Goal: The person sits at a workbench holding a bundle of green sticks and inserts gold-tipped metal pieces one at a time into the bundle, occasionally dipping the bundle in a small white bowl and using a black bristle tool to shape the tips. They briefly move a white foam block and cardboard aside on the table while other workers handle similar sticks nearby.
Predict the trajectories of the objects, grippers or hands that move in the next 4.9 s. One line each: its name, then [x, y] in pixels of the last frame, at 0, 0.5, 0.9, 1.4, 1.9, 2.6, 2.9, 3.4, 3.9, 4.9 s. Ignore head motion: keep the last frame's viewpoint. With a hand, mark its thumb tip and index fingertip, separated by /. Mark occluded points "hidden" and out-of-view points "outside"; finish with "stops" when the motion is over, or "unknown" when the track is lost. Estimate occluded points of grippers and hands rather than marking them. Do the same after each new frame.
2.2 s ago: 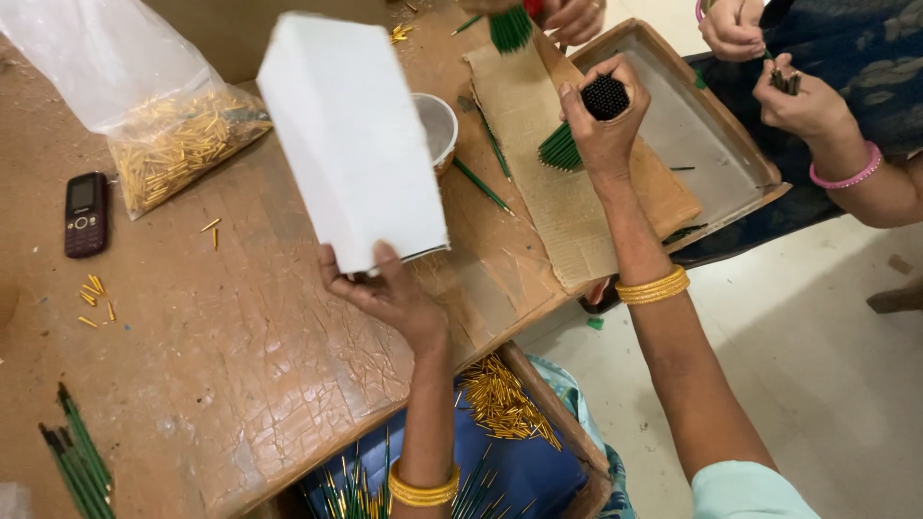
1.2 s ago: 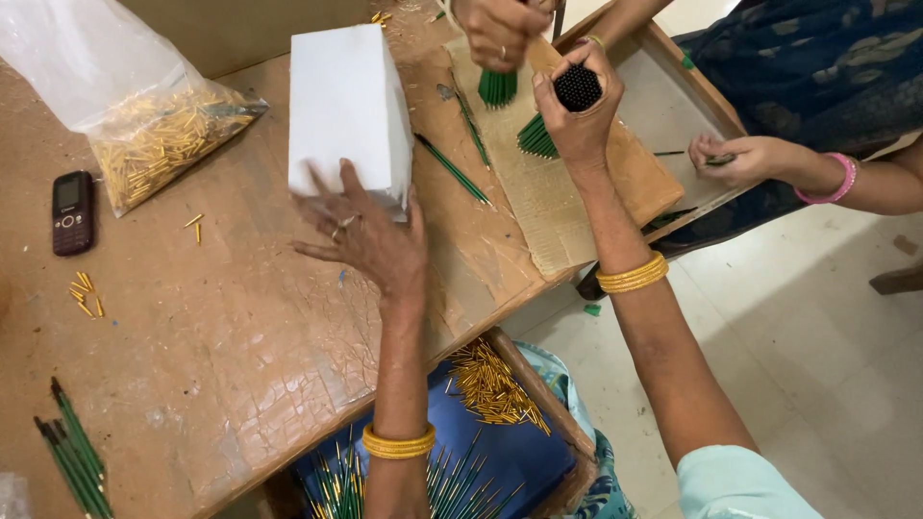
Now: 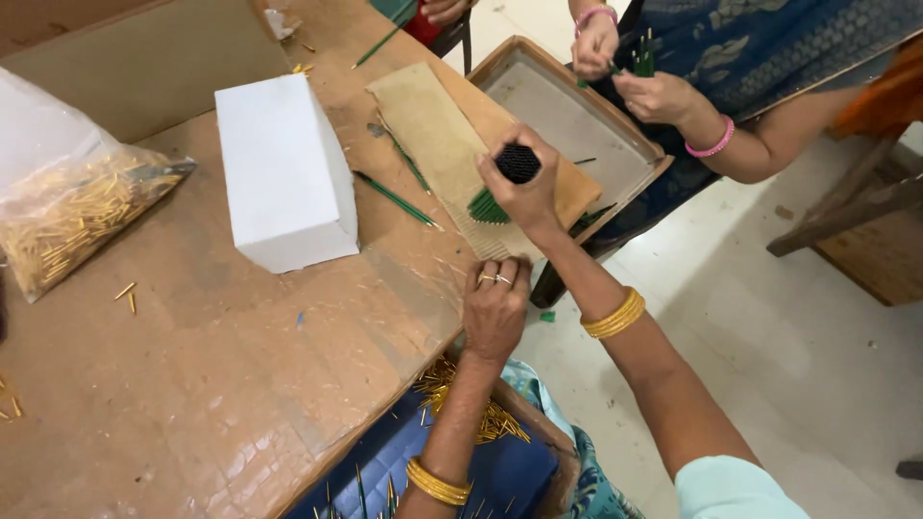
bundle of green sticks: [505, 185] [491, 152] [513, 194] outside outside outside outside outside outside outside
gold metal ferrule: hidden hidden hidden hidden [373, 430] [373, 430] [373, 430] [384, 454] [395, 480] hidden
left hand: [521, 280]/[521, 256] [522, 281]/[523, 257] [526, 318]/[521, 300] outside/[448, 515] outside/[422, 518] outside outside outside outside outside
right hand: [472, 145]/[494, 147] [465, 120]/[486, 122] [512, 145]/[523, 150] outside outside [461, 497]/[459, 497] [412, 435]/[411, 425] [389, 429]/[392, 423] [394, 461]/[396, 464] [403, 448]/[407, 451]

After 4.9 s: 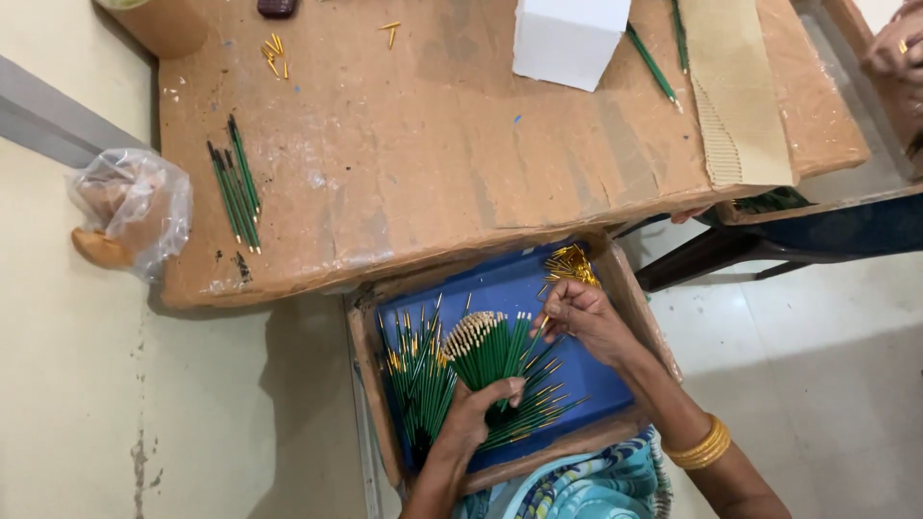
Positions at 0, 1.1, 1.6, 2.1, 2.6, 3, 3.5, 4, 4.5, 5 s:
bundle of green sticks: [487, 356] [522, 379] [488, 383] [468, 384] [465, 376] [470, 377] [488, 372] [538, 387] [491, 373] [526, 387]
left hand: [517, 383]/[516, 372] [539, 377]/[529, 360] [519, 392]/[512, 380] [496, 398]/[482, 389] [503, 389]/[499, 377] [511, 396]/[508, 383] [525, 387]/[514, 371] [545, 384]/[527, 363] [532, 396]/[528, 381] [541, 389]/[529, 364]
right hand: [553, 304]/[552, 310] [546, 322]/[555, 327] [531, 352]/[534, 364] [554, 302]/[547, 288] [542, 313]/[537, 315] [547, 326]/[543, 329] [542, 329]/[544, 334] [537, 334]/[550, 344] [552, 343]/[549, 341] [546, 336]/[552, 340]

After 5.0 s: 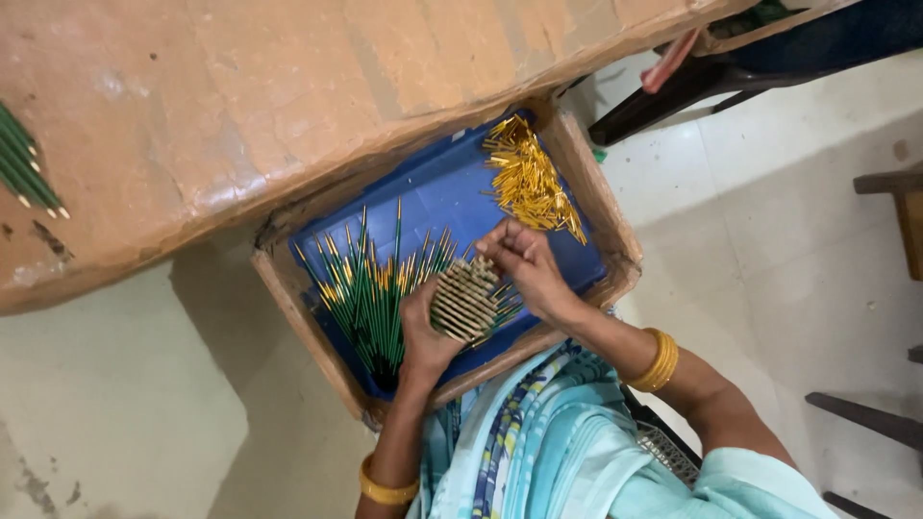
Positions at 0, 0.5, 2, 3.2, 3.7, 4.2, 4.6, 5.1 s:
bundle of green sticks: [460, 304] [401, 323] [411, 304] [417, 331] [386, 325] [394, 302] [400, 300] [462, 324]
left hand: [477, 305]/[462, 279] [440, 338]/[427, 321] [459, 318]/[451, 302] [443, 335]/[425, 313] [427, 333]/[417, 321] [441, 311]/[437, 301] [448, 318]/[445, 308] [471, 322]/[450, 293]
right hand: [481, 245]/[488, 249] [482, 227]/[484, 208] [485, 258]/[489, 257] [474, 251]/[473, 243] [484, 186]/[480, 173] [480, 231]/[478, 232] [484, 242]/[484, 242] [468, 250]/[477, 254]

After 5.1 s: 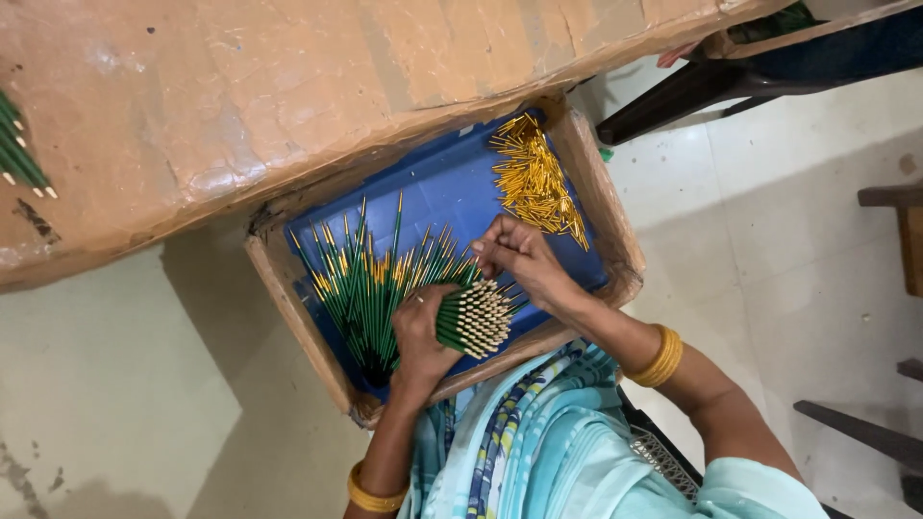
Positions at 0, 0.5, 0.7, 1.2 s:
bundle of green sticks: [467, 320] [403, 322] [394, 316] [403, 295]
left hand: [476, 319]/[456, 288] [438, 334]/[424, 323] [433, 329]/[416, 316] [452, 312]/[447, 299]
right hand: [477, 245]/[485, 250] [497, 174]/[499, 166] [509, 166]/[502, 150] [488, 234]/[483, 234]

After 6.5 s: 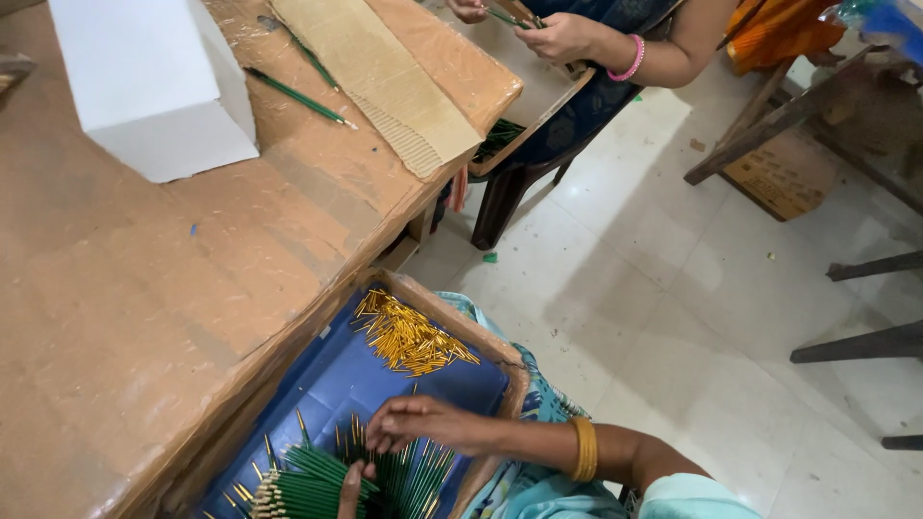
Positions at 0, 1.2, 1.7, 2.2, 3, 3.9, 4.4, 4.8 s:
bundle of green sticks: [310, 487] [307, 491] [299, 483] [310, 454] [307, 481] [308, 483] [306, 487] [338, 508]
gold metal ferrule: hidden hidden hidden hidden [374, 332] [365, 401] [365, 399] [366, 426]
single green stick: hidden [342, 442] [342, 433] [343, 424] [346, 442] [347, 448] [346, 445] [378, 462]
left hand: [355, 496]/[361, 487] [352, 467]/[341, 465] [356, 448]/[349, 443] [356, 458]/[345, 450] [335, 473]/[345, 467] [352, 470]/[349, 460] [359, 473]/[350, 471] [385, 480]/[381, 469]
right hand: [386, 421]/[372, 434] [361, 330]/[355, 326] [364, 319]/[359, 307] [352, 335]/[346, 327] [364, 350]/[360, 344] [369, 394]/[369, 399] [368, 390]/[367, 395] [371, 397]/[368, 405]

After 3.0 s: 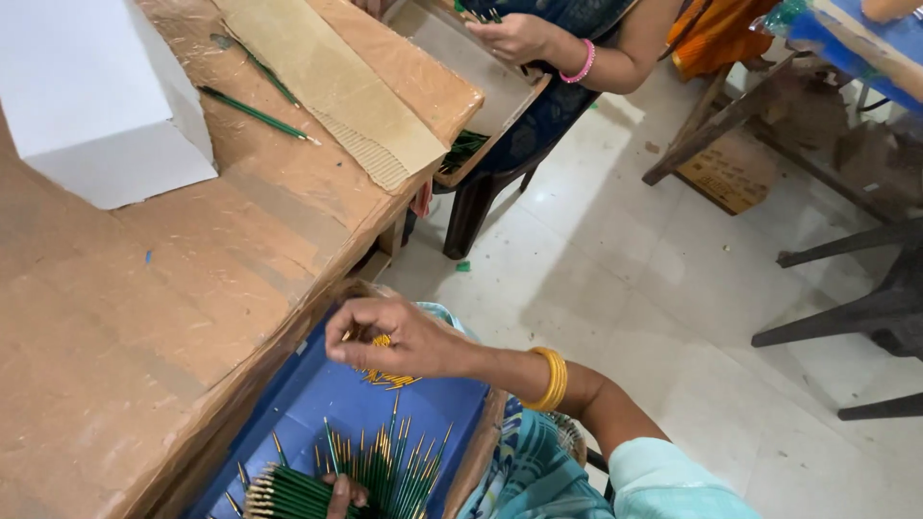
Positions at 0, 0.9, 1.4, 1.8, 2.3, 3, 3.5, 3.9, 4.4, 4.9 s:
bundle of green sticks: [296, 497] [297, 500] [295, 503] outside [307, 485] [342, 516] outside [301, 501] [320, 501] [318, 503]
gold metal ferrule: [346, 336] [346, 409] [346, 406] [348, 433] [344, 397] hidden hidden hidden hidden hidden
single green stick: [333, 454] [336, 460] [333, 456] [364, 468] [350, 444] hidden hidden hidden hidden hidden
gold metal ferrule: hidden hidden hidden hidden hidden hidden hidden [330, 407] [343, 416] [357, 426]
single green stick: hidden hidden hidden hidden hidden hidden hidden [345, 465] [357, 477] [369, 488]
left hand: [324, 486]/[334, 479] [341, 482]/[338, 472] [348, 483]/[339, 482] [375, 487]/[370, 477] [357, 466]/[353, 461] [364, 516]/[329, 504] [355, 502]/[343, 499] [351, 475]/[343, 466] [373, 473]/[358, 466] [374, 476]/[359, 469]
right hand: [337, 355]/[332, 349] [350, 401]/[350, 406] [348, 397]/[348, 402] [351, 403]/[349, 412] [341, 371]/[344, 377] [345, 386]/[336, 387] [307, 367]/[303, 365] [325, 388]/[327, 391] [344, 412]/[352, 410] [351, 419]/[354, 419]

